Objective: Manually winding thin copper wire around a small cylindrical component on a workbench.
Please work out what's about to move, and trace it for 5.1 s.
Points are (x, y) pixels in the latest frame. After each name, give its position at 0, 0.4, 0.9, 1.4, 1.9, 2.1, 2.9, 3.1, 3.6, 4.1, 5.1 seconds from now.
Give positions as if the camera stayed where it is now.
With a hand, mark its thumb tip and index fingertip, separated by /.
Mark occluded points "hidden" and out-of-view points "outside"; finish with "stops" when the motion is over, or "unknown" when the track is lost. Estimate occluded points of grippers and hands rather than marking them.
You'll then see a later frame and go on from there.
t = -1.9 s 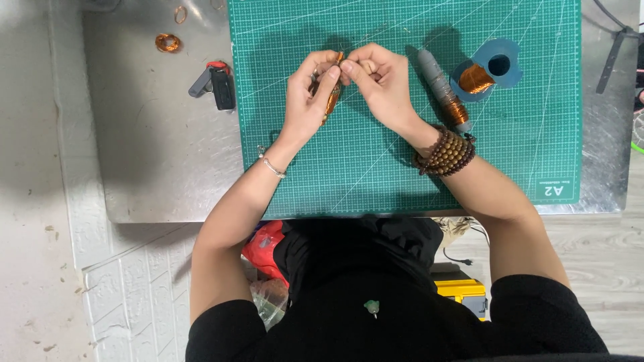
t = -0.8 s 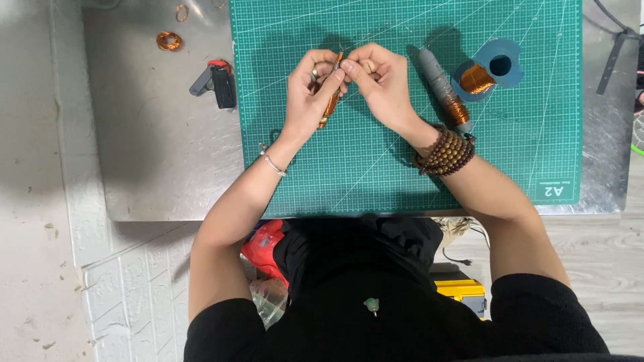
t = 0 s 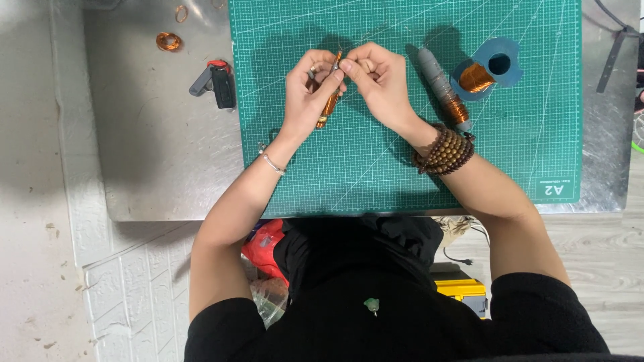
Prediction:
thin strand of copper wire: (357, 42) (358, 41) (358, 39) (359, 40) (359, 40) (358, 42) (343, 63) (343, 65) (345, 64) (347, 62) (351, 49)

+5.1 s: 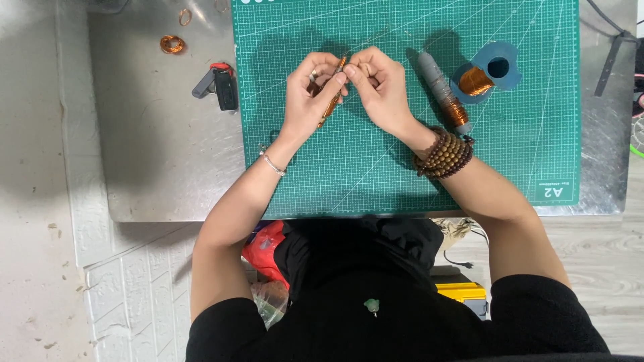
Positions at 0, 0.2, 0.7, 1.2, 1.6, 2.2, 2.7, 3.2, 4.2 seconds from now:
thin strand of copper wire: (352, 51) (354, 51) (355, 51) (352, 54) (352, 54) (350, 54) (345, 65) stops

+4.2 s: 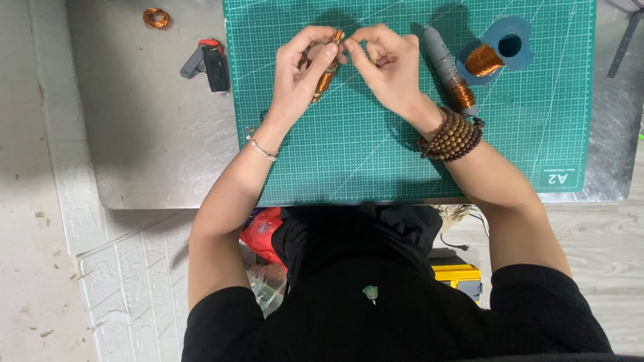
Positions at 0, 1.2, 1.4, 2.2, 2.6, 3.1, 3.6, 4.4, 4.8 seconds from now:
small copper-wound cylindrical component: (326, 72) (318, 85) (320, 85) (330, 74) (327, 79) (327, 78) (327, 77) (325, 74) (323, 71)
thin strand of copper wire: (346, 39) (332, 59) (333, 58) (343, 46) stops
left hand: (336, 49)/(344, 39) (327, 60)/(330, 59) (329, 58)/(332, 58) (334, 51)/(345, 34) (334, 55)/(341, 39) (335, 53)/(344, 39) (334, 50)/(336, 43) (329, 46)/(334, 52) (337, 51)/(335, 51)
right hand: (348, 43)/(348, 49) (334, 60)/(335, 66) (334, 59)/(336, 64) (343, 48)/(343, 48) (339, 52)/(339, 54) stops

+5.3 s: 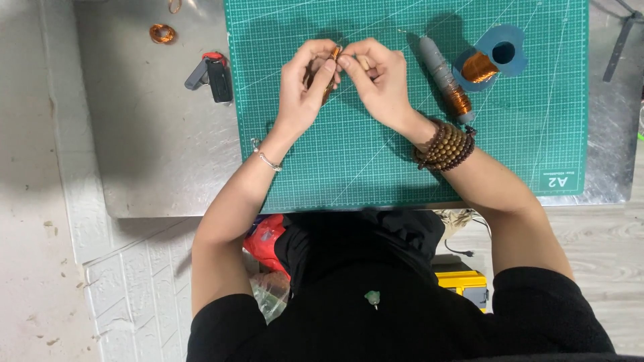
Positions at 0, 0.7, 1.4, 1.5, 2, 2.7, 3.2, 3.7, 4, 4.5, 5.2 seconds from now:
small copper-wound cylindrical component: (327, 76) (322, 89) (322, 89) (322, 88) (324, 86) (316, 71) (322, 79) (324, 82) (323, 84) (319, 86) (311, 92)
thin strand of copper wire: (341, 55) (337, 58) (338, 59) (339, 57) (338, 60) (335, 59) (343, 69) (345, 69) (346, 65) (346, 60) (343, 59)
left hand: (335, 62)/(338, 51) (327, 63)/(331, 63) (330, 61)/(330, 65) (332, 60)/(332, 65) (332, 56)/(336, 58) (329, 57)/(329, 55) (337, 69)/(339, 62) (341, 72)/(341, 64) (339, 73)/(339, 63) (335, 74)/(335, 67) (326, 80)/(328, 73)
right hand: (341, 58)/(339, 59) (340, 61)/(339, 63) (339, 59)/(339, 63) (339, 60)/(339, 61) (339, 62)/(339, 67) (334, 65)/(336, 69) (338, 69)/(347, 76) (345, 66)/(355, 74) (352, 63)/(360, 69) (362, 53)/(374, 59) (367, 45)/(379, 54)

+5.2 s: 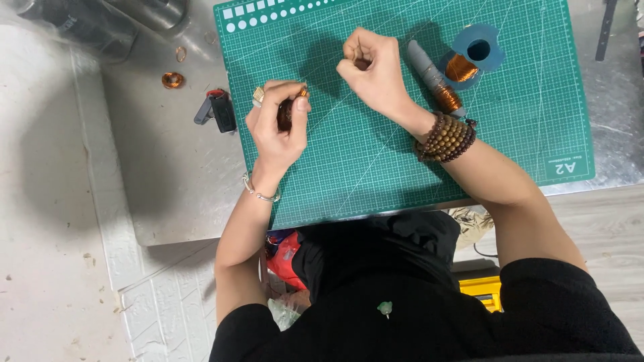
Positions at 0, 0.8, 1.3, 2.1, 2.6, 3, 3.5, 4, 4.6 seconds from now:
small copper-wound cylindrical component: (290, 111) (285, 120) (271, 142) (255, 176) (239, 165) (231, 144) (301, 107) (315, 100) (316, 104)
thin strand of copper wire: (323, 77) (324, 77) (316, 87) (308, 101) (296, 89) (301, 85) (309, 77) (321, 74) (323, 76)
left hand: (300, 98)/(304, 92) (297, 110)/(300, 102) (279, 130)/(285, 124) (261, 163)/(266, 159) (231, 153)/(236, 147) (221, 131)/(229, 128) (299, 76)/(305, 73) (306, 72)/(319, 65) (324, 83)/(316, 71)
right hand: (344, 62)/(355, 68) (352, 50)/(362, 58) (353, 49)/(362, 57) (356, 45)/(364, 54) (361, 36)/(369, 46) (341, 34)/(343, 13) (306, 78)/(315, 87) (323, 72)/(324, 78) (325, 73)/(328, 78)

